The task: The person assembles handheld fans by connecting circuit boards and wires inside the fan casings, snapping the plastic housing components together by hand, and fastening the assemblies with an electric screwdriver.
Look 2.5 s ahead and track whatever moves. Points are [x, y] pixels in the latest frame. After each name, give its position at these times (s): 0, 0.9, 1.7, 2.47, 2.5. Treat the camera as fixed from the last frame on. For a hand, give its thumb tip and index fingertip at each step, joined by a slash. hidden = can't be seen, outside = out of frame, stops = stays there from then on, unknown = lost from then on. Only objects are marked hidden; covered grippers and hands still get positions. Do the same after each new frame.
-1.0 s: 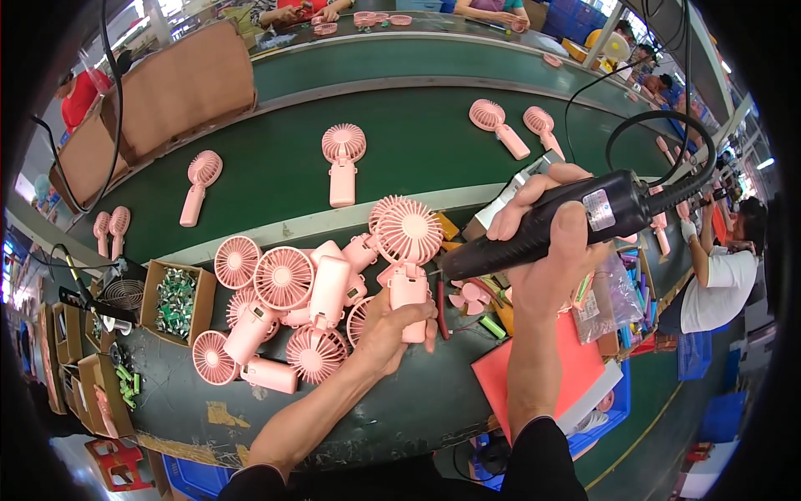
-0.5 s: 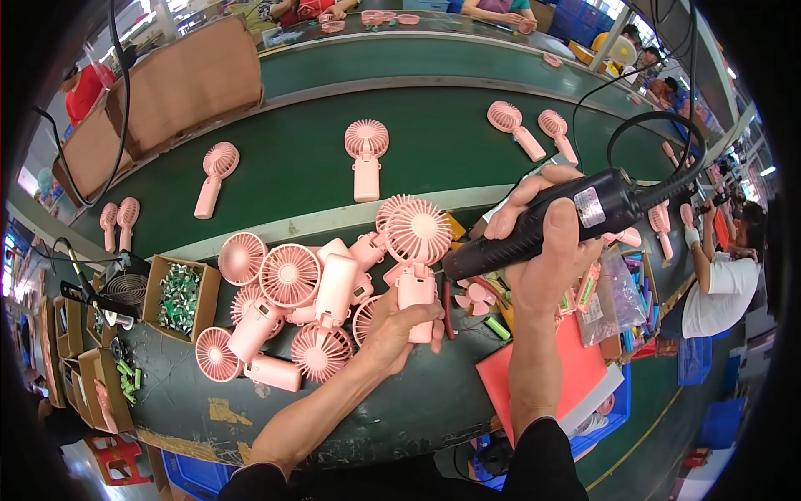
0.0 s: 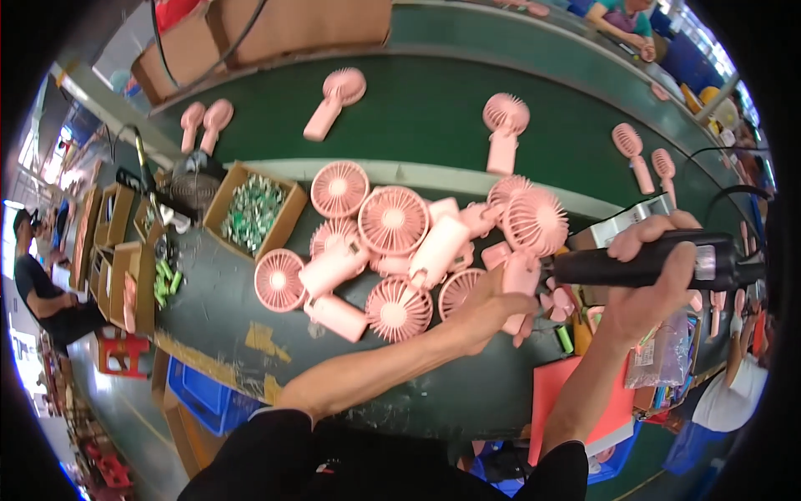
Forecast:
pink handheld fan: [527, 253] [426, 248] [507, 318] [544, 271] [551, 259]
black electric screwdriver: [645, 264] [594, 251] [555, 381] stops
left hand: [535, 302]/[536, 286] [404, 305]/[406, 248] [441, 392]/[442, 352] [420, 385]/[430, 370] [425, 387]/[434, 372]
right hand: [687, 245]/[671, 209] [578, 245]/[597, 233] [484, 339]/[487, 317] [523, 300]/[520, 282] [536, 283]/[531, 267]

